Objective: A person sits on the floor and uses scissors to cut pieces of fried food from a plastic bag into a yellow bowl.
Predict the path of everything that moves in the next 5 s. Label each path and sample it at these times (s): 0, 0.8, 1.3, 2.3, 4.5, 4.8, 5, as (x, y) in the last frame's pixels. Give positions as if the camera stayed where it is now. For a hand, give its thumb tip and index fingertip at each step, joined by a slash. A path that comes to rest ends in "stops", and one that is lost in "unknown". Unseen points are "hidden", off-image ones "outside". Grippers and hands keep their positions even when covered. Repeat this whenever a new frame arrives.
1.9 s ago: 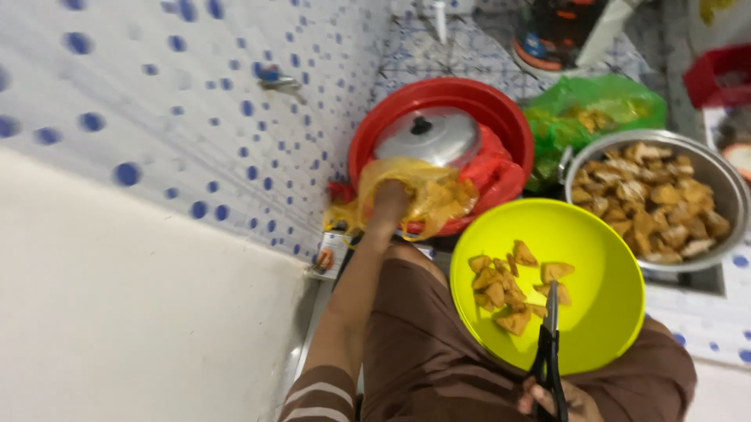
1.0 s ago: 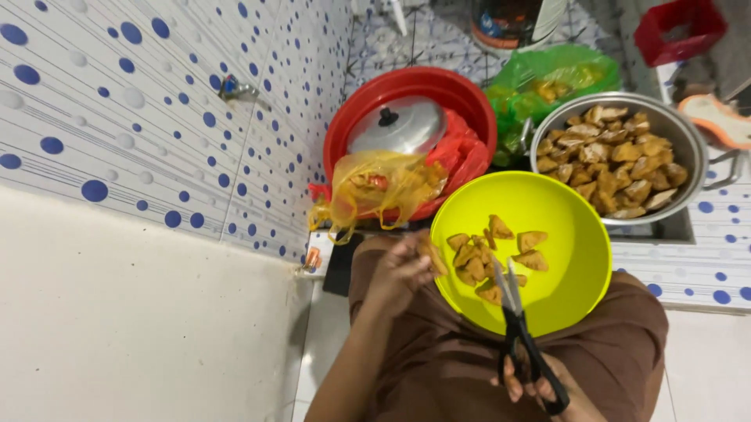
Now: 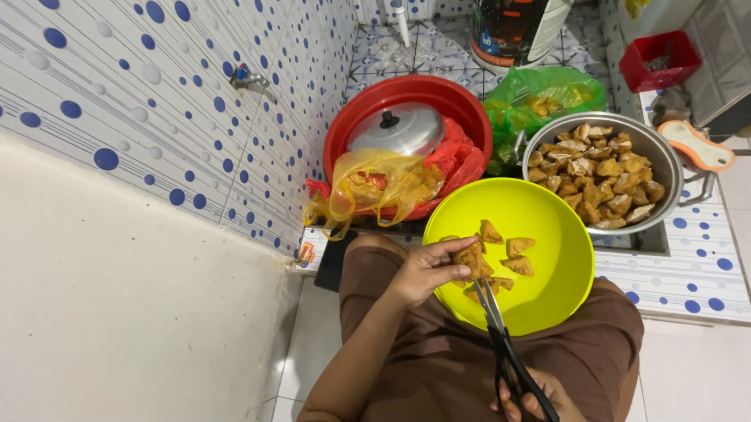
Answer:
fried tofu piece: (473, 260) (475, 261) (488, 273) (465, 271) hidden hidden hidden
left hand: (468, 272)/(473, 241) (474, 271)/(478, 241) (487, 284)/(492, 253) (460, 277)/(474, 257) (363, 177)/(363, 180) stops
right hand: (524, 391)/(500, 393) (517, 385)/(505, 389) (524, 376)/(507, 385) (514, 368)/(503, 380) unknown

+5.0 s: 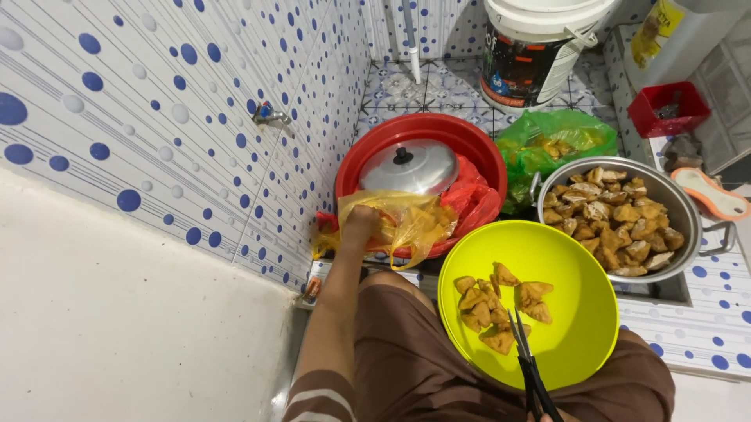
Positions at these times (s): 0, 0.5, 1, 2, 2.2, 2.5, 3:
black-handled scissors: hidden hidden (544, 395) (533, 416) (536, 414) (534, 405) (545, 410)
fried tofu piece: hidden (387, 221) (400, 235) (498, 312) (504, 315) (507, 319) (513, 334)
left hand: (375, 212)/(370, 216) (380, 228)/(389, 218) (399, 245)/(396, 238) (491, 323)/(492, 293) (497, 330)/(499, 300) (499, 337)/(502, 306) (505, 346)/(510, 318)

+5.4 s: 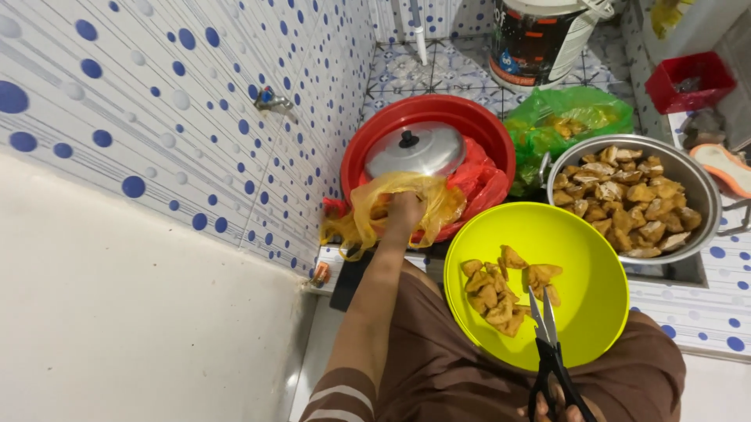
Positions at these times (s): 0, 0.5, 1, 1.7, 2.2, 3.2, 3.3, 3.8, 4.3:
black-handled scissors: hidden hidden (539, 359) (529, 386) (525, 395) (529, 386) (531, 383) (535, 383) (530, 377)
fried tofu piece: hidden hidden (412, 239) (487, 292) (488, 304) (503, 314) (505, 318) (507, 323) (492, 319)
left hand: (423, 200)/(419, 202) (428, 199)/(421, 204) (406, 230)/(412, 224) (477, 296)/(490, 274) (481, 308)/(495, 281) (494, 321)/(507, 300) (498, 326)/(510, 302) (499, 330)/(512, 305) (487, 322)/(504, 302)

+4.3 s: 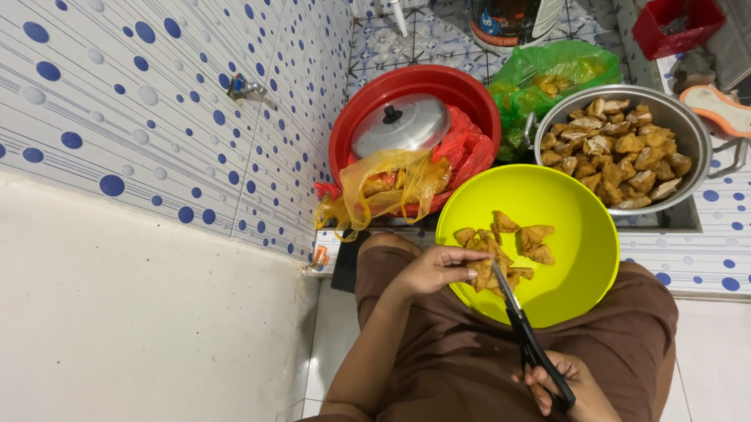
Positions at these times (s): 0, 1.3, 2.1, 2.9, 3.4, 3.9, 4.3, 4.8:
black-handled scissors: (522, 325) (539, 315) (504, 343) (509, 344) stops
fried tofu piece: hidden hidden (451, 257) (465, 264) stops
left hand: (476, 277)/(492, 256) (403, 184)/(399, 185) (444, 265)/(457, 242) (461, 272)/(469, 250) (462, 273)/(471, 252) (462, 270)/(471, 248) (458, 270)/(462, 248) (458, 271)/(463, 249)
right hand: (529, 369)/(531, 382) (548, 357)/(524, 369) (527, 390)/(505, 387) (526, 387)/(514, 392) (518, 378)/(517, 389) (524, 380)/(515, 388) (526, 381)/(519, 392) (527, 385)/(520, 395)

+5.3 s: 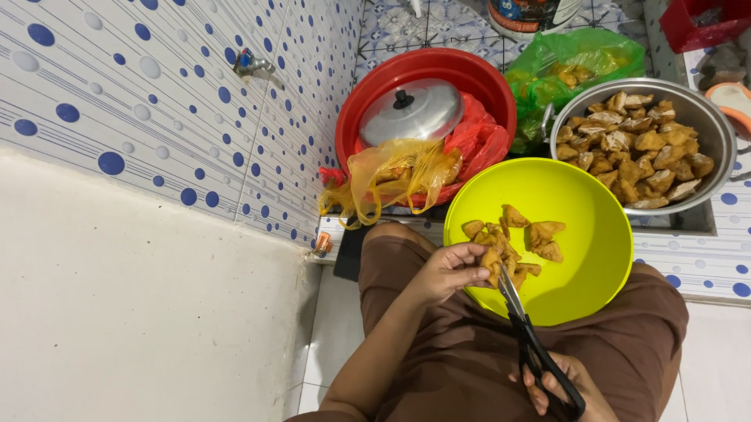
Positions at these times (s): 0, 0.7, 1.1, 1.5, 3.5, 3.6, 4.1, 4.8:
black-handled scissors: (524, 329) (525, 329) (523, 325) (525, 325) hidden (530, 307) (529, 315) (521, 344)
fried tofu piece: hidden hidden hidden hidden hidden hidden (393, 182) (473, 249)
left hand: (485, 275)/(490, 253) (485, 281)/(493, 259) (487, 281)/(497, 262) (484, 280)/(493, 260) (426, 169)/(424, 166) (430, 173)/(428, 170) (397, 188)/(395, 191) (465, 252)/(471, 232)

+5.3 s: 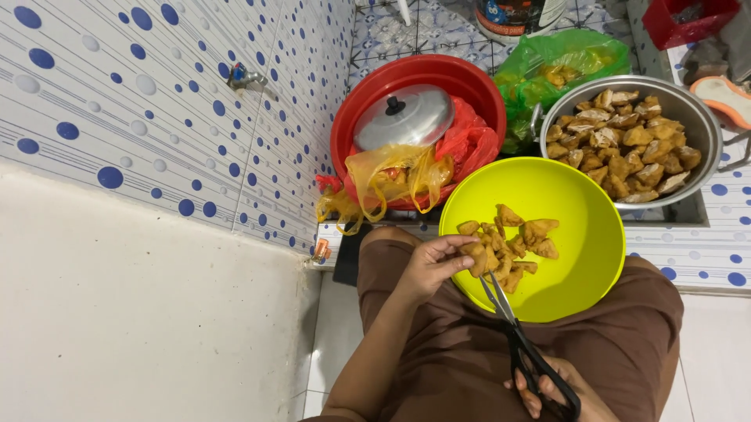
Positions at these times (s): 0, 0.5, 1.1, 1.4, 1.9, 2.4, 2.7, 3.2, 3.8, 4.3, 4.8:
black-handled scissors: (516, 335) (517, 322) (529, 325) (528, 322) (525, 314) (531, 308) (533, 309) (538, 303) (527, 308) (515, 327) (514, 332)
fried tofu piece: (475, 258) (487, 256) (502, 276) (502, 277) (486, 269) (477, 254) hidden hidden hidden hidden hidden
fried tofu piece: hidden hidden hidden hidden hidden hidden hidden hidden hidden (453, 233) (470, 244)
left hand: (471, 261)/(476, 240) (481, 261)/(482, 241) (498, 280)/(504, 263) (497, 281)/(504, 262) (481, 267)/(489, 251) (475, 253)/(476, 232) (404, 187)/(410, 182) (401, 172)/(402, 172) (403, 192)/(402, 179) (443, 234)/(446, 216) (460, 244)/(464, 224)
right hand: (541, 379)/(518, 387) (530, 365)/(521, 375) (545, 367)/(524, 372) (537, 366)/(530, 373) (535, 344)/(525, 364) (542, 343)/(531, 358) (550, 348)/(533, 361) (560, 340)/(540, 350) (543, 347)/(529, 358) (538, 366)/(511, 371) (538, 376)/(515, 379)

